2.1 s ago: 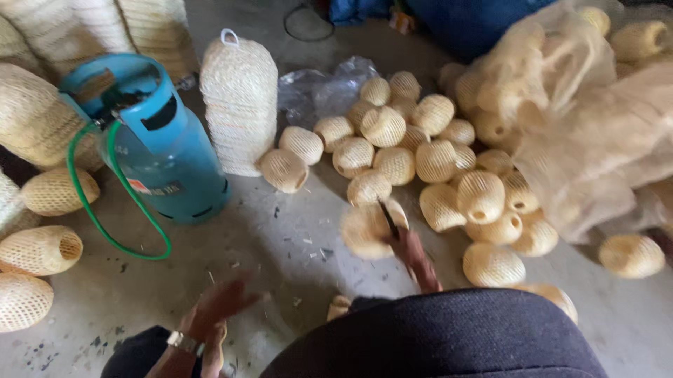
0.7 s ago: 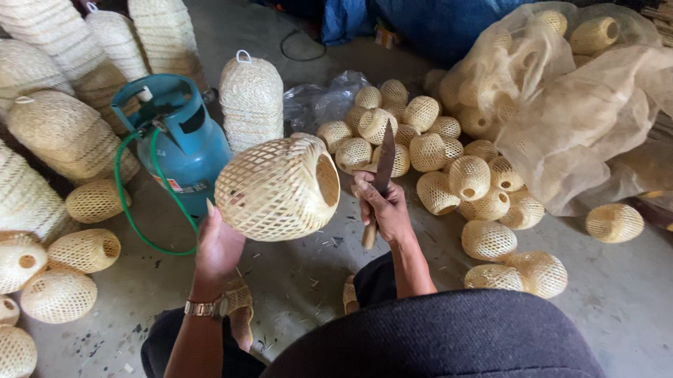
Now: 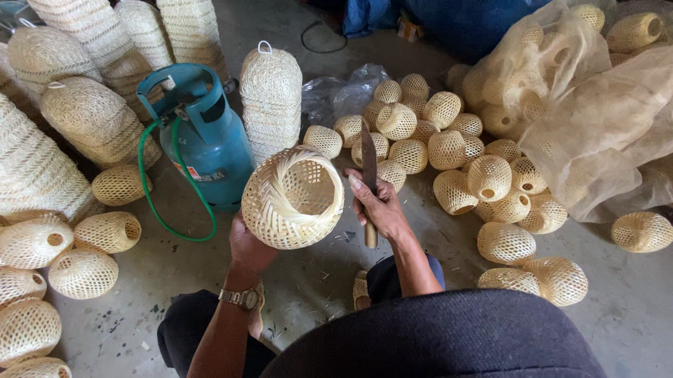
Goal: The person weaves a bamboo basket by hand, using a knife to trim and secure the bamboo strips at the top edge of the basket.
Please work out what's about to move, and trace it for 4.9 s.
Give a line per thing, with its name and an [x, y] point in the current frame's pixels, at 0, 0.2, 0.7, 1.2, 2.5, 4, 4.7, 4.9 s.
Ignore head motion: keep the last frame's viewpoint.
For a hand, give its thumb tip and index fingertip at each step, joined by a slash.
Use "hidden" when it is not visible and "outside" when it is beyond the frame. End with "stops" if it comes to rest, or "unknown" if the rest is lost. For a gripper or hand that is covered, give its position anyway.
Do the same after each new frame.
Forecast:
woven bamboo basket: [292, 198] [293, 199] [284, 204] [280, 208] [277, 209] [279, 190] [251, 183] [251, 179]
knife with wooden handle: [369, 181] [379, 178] [354, 202] [355, 209] [352, 212] [367, 197] [354, 210] [374, 220]
left hand: [248, 204]/[272, 191] [260, 210]/[269, 196] [222, 206]/[245, 185] [217, 208]/[234, 199] [208, 206]/[230, 197] [229, 202]/[218, 165] [206, 175]/[202, 148] [210, 172]/[206, 144]
right hand: [354, 181]/[345, 172] [358, 181]/[356, 169] [335, 213]/[329, 219] [331, 233]/[335, 227] [326, 230]/[325, 229] [342, 200]/[347, 205] [341, 232]/[343, 196] [331, 234]/[334, 186]

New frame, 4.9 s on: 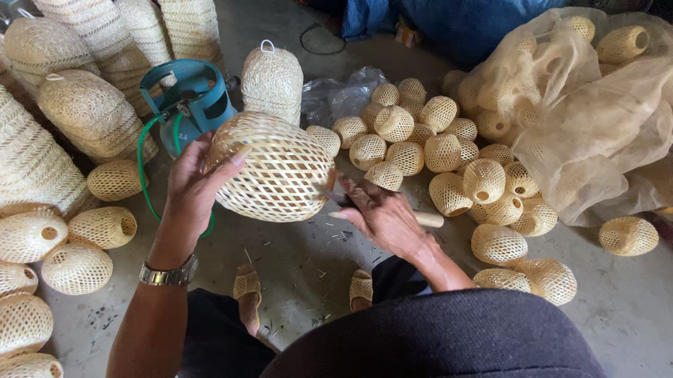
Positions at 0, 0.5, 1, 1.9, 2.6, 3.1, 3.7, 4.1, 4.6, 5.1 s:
woven bamboo basket: [272, 167] [276, 171] [272, 175] [280, 171] [289, 174] [285, 132] [280, 139] [276, 156] [279, 184] [288, 197]
knife with wooden handle: [381, 208] [379, 215] [403, 196] [374, 224] [376, 220] [362, 235] [369, 244] [390, 224] [378, 199] [362, 190]
left hand: [238, 159]/[235, 135] [246, 162]/[240, 141] [231, 164]/[232, 139] [250, 144]/[254, 139] [260, 143]/[247, 149] [282, 130]/[251, 123] [223, 133]/[224, 113] [202, 140]/[221, 123] [211, 149]/[233, 145] [230, 163]/[246, 157]
right hand: [341, 219]/[345, 177] [332, 215]/[320, 175] [376, 175]/[372, 149] [329, 230]/[320, 185] [333, 216]/[319, 193] [313, 224]/[293, 207] [341, 245]/[333, 220] [359, 195]/[358, 187] [332, 201]/[341, 152] [328, 184]/[331, 156]

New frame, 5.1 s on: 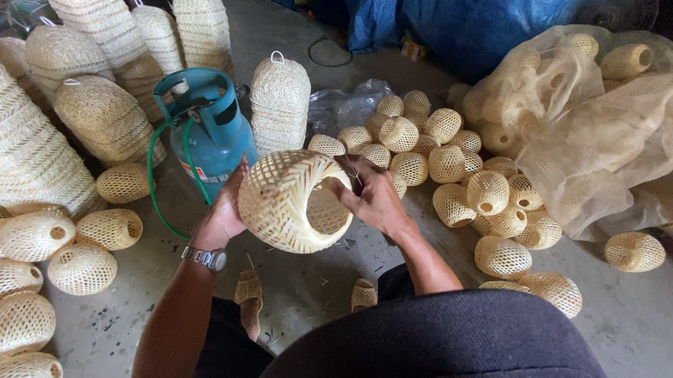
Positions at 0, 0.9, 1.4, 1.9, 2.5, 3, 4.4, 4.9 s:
woven bamboo basket: [296, 201] [316, 181] [317, 187] [336, 170] [327, 156] [343, 168] [336, 173] [325, 169]
knife with wooden handle: [368, 194] [387, 206] [387, 204] [390, 191] [389, 231] [391, 236] [388, 229] [386, 231]
left hand: [240, 166]/[256, 161] [251, 178]/[281, 173] [247, 152]/[254, 152] [360, 222]/[354, 195] [314, 200]/[324, 191] [302, 198]/[316, 175] [315, 207]/[316, 175] [303, 207]/[307, 186]
right hand: [335, 188]/[339, 161] [362, 164]/[362, 162] [369, 178]/[368, 162] [377, 188]/[395, 167] [373, 211]/[388, 191] [367, 220]/[385, 198] [353, 216]/[368, 191] [348, 216]/[354, 198]

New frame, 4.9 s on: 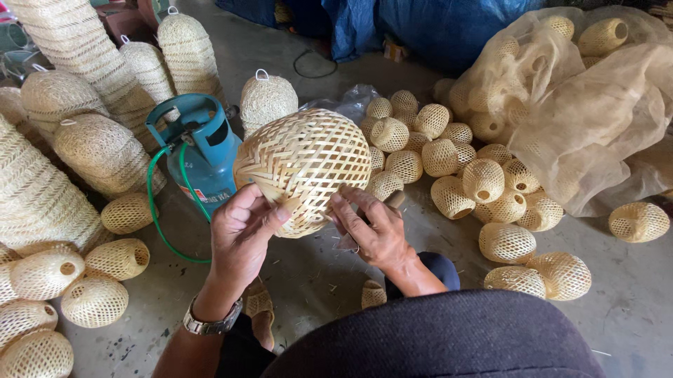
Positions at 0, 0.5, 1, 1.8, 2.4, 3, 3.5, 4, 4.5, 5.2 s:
woven bamboo basket: [303, 171] [297, 175] [286, 166] [273, 161] [279, 168] [251, 142] [248, 143] [239, 144] [260, 154] [270, 166]
knife with wooden handle: [368, 224] [363, 224] [363, 223] [363, 215] [357, 217] [342, 229] [337, 224] [333, 223] [345, 208] [350, 202]
left hand: [286, 210]/[287, 189] [285, 211]/[286, 189] [278, 214]/[275, 187] [279, 211]/[275, 184] [278, 212]/[275, 186] [290, 219]/[284, 205] [284, 221]/[276, 208] [281, 218]/[272, 204] [259, 206]/[250, 180] [267, 211]/[259, 180]
right hand: [332, 214]/[334, 196] [326, 214]/[326, 200] [326, 214]/[328, 186] [324, 214]/[321, 190] [321, 212]/[317, 194] [312, 213]/[318, 206] [304, 213]/[313, 216] [300, 210]/[303, 211] [305, 202]/[303, 180] [313, 203]/[308, 184]

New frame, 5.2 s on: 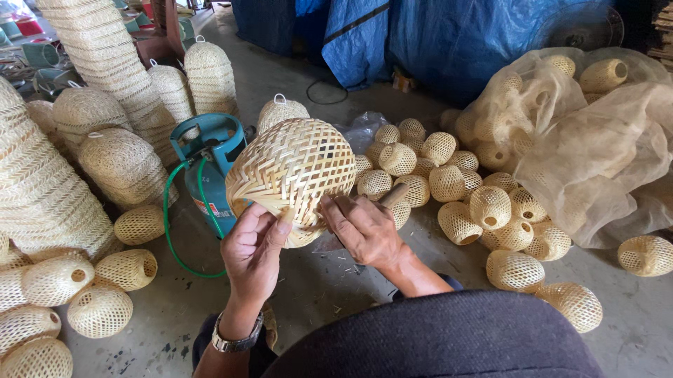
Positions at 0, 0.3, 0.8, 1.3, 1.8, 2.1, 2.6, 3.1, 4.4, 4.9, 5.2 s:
woven bamboo basket: [291, 181] [287, 180] [293, 180] [265, 165] [252, 162] [247, 162] [240, 164] [241, 165] [230, 171] [233, 173] [235, 170]
knife with wooden handle: [363, 217] [360, 222] [360, 228] [344, 245] [343, 232] [341, 236] [334, 238] [332, 235] [335, 229] [336, 235] [333, 237]
left hand: [286, 222]/[280, 194] [283, 231]/[277, 203] [283, 233]/[283, 217] [292, 229]/[287, 212] [293, 228]/[287, 216] [286, 227]/[279, 215] [286, 230]/[279, 217] [281, 230]/[273, 217] [284, 230]/[274, 217] [280, 236]/[270, 222] [278, 236]/[269, 226]
right hand: [328, 217]/[326, 198] [323, 219]/[324, 201] [323, 222]/[325, 206] [317, 231]/[320, 219] [315, 217]/[318, 217] [318, 219]/[314, 212] [306, 220]/[309, 218] [299, 224]/[305, 215] [308, 224]/[306, 212] stops

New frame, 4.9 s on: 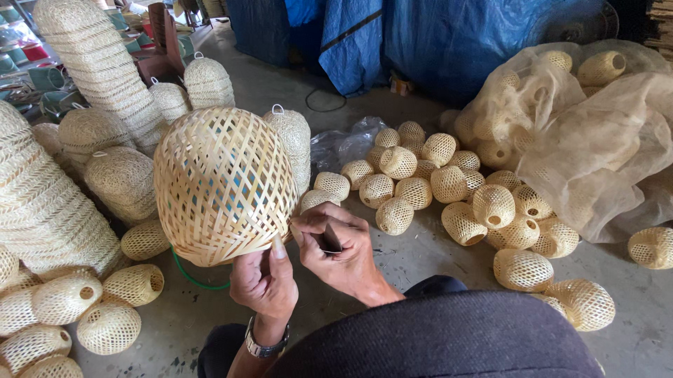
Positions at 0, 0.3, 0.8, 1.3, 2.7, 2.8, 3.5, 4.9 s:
woven bamboo basket: [225, 186] [227, 183] [233, 179] [238, 180] [214, 184] [216, 183] [214, 187] [222, 177]
knife with wooden handle: [329, 242] [327, 243] [322, 256] [321, 256] [322, 254] [322, 254] [318, 255] [317, 247]
left hand: [276, 246]/[265, 232] [274, 246]/[265, 236] [261, 250]/[256, 239] [261, 256]/[258, 244] [270, 254]/[260, 249] [271, 254]/[260, 249] [268, 254]/[260, 247] [255, 249]/[248, 239]
right hand: [301, 234]/[298, 224] [299, 235]/[296, 225] [284, 247]/[286, 232] [285, 254]/[288, 241] [294, 245]/[295, 246] [294, 243]/[295, 245] [291, 242]/[287, 239] [284, 239]/[281, 236]

